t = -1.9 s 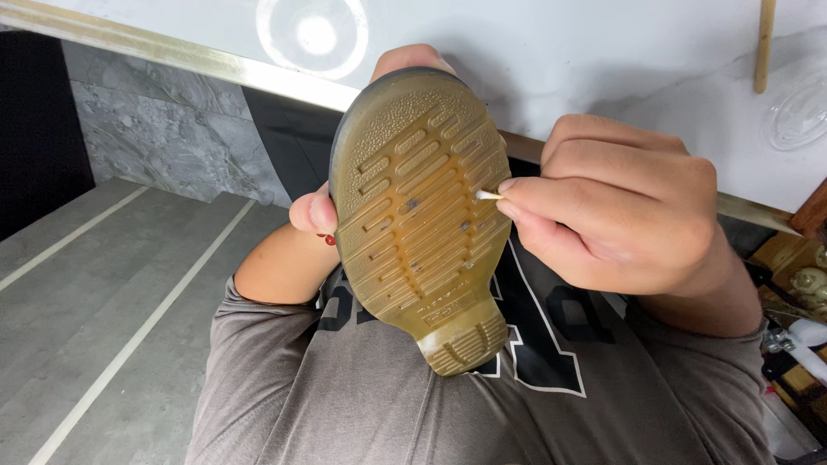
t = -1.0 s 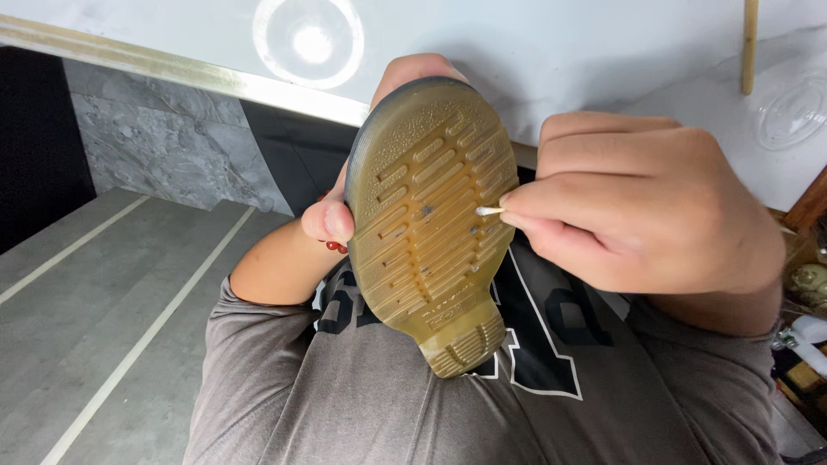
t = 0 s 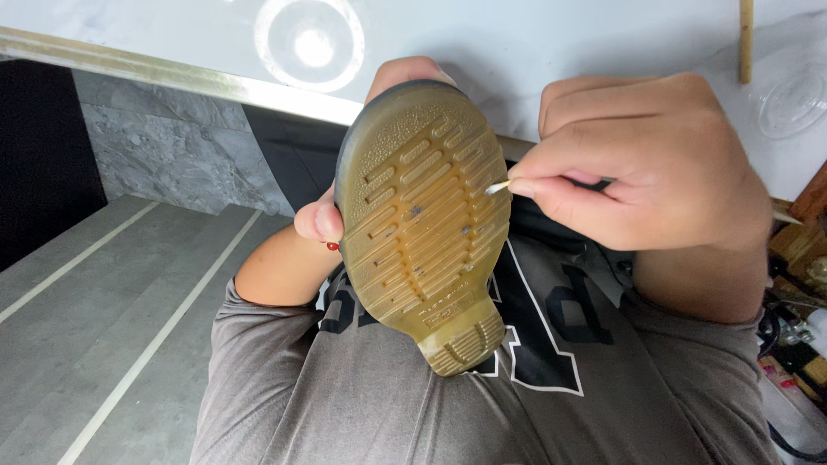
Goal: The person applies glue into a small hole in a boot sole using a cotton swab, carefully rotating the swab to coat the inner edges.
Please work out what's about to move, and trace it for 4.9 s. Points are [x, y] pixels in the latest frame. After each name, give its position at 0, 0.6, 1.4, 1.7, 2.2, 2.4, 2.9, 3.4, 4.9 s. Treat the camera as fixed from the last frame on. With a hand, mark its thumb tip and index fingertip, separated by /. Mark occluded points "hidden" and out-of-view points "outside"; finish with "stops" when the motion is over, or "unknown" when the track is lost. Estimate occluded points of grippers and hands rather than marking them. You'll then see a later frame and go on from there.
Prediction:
black boot with amber rubber sole: [424, 225] [422, 225] [415, 226] [415, 221] [416, 226] [415, 223] [412, 224] [408, 225] [431, 250]
wooden cotton swab: [507, 185] [514, 169] [512, 180] [574, 158] [545, 172] [505, 180] [547, 164] [549, 167] [548, 145]
left hand: [334, 226]/[446, 82] [334, 230]/[436, 79] [312, 238]/[431, 76] [312, 232]/[436, 74] [322, 237]/[437, 85] [315, 234]/[427, 84] [299, 246]/[429, 91] [303, 243]/[427, 97] [333, 192]/[431, 82]
right hand: [524, 181]/[534, 179] [528, 168]/[536, 160] [515, 174]/[524, 164] [544, 153]/[553, 147] [526, 162]/[526, 159] [519, 170]/[522, 165] [519, 168]/[520, 161] [515, 169]/[517, 167] [518, 142]/[519, 144]

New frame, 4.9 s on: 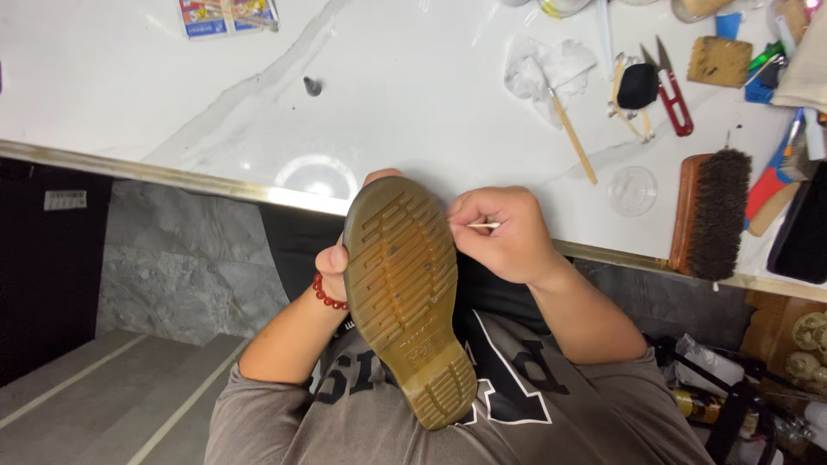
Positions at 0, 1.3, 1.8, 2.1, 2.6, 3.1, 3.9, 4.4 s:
black boot with amber rubber sole: [404, 294] [401, 285] [403, 284] [368, 283] [395, 272] [399, 258] [398, 268] [396, 271]
wooden cotton swab: [478, 225] [474, 242] [473, 246] [495, 233] [450, 247] [384, 298] [496, 210] [495, 207]
left hand: [338, 250]/[399, 189] [335, 272]/[391, 224] [335, 267]/[393, 220] [292, 272]/[377, 179] [316, 268]/[394, 185] [352, 255]/[404, 176] [357, 249]/[395, 192] [350, 256]/[390, 190]
right hand: [459, 224]/[460, 225] [449, 231]/[459, 238] [454, 231]/[462, 240] [479, 223]/[486, 225] [453, 244]/[459, 239] [399, 289]/[398, 284] [502, 232]/[488, 193] [601, 167]/[531, 133]

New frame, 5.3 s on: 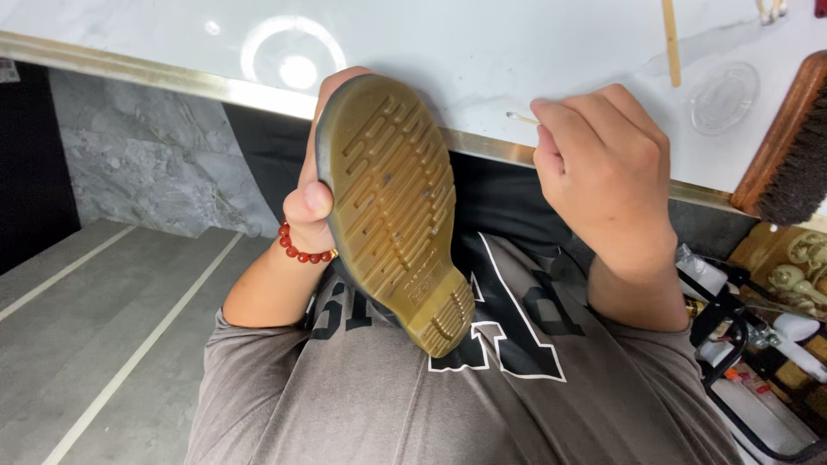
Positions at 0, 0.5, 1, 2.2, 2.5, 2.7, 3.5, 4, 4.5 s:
black boot with amber rubber sole: [388, 211] [396, 201] [398, 198] [399, 196] [399, 196] [395, 198] [397, 202] [394, 193] [399, 188]
wooden cotton swab: [527, 120] [443, 226] [443, 237] [434, 239] [405, 237] [404, 234] [399, 261] [393, 245] [382, 253]
left hand: [323, 197]/[377, 91] [338, 190]/[391, 72] [345, 189]/[391, 74] [346, 187]/[389, 73] [347, 187]/[392, 67] [347, 189]/[392, 71] [348, 188]/[388, 71] [352, 188]/[390, 68] [357, 185]/[395, 66]
right hand: [544, 123]/[538, 110] [439, 221]/[451, 208] [431, 226]/[450, 217] [417, 227]/[424, 220] [405, 235]/[409, 226] [404, 226]/[407, 216] [402, 253]/[408, 243] [399, 234]/[395, 225] [389, 254]/[385, 235]

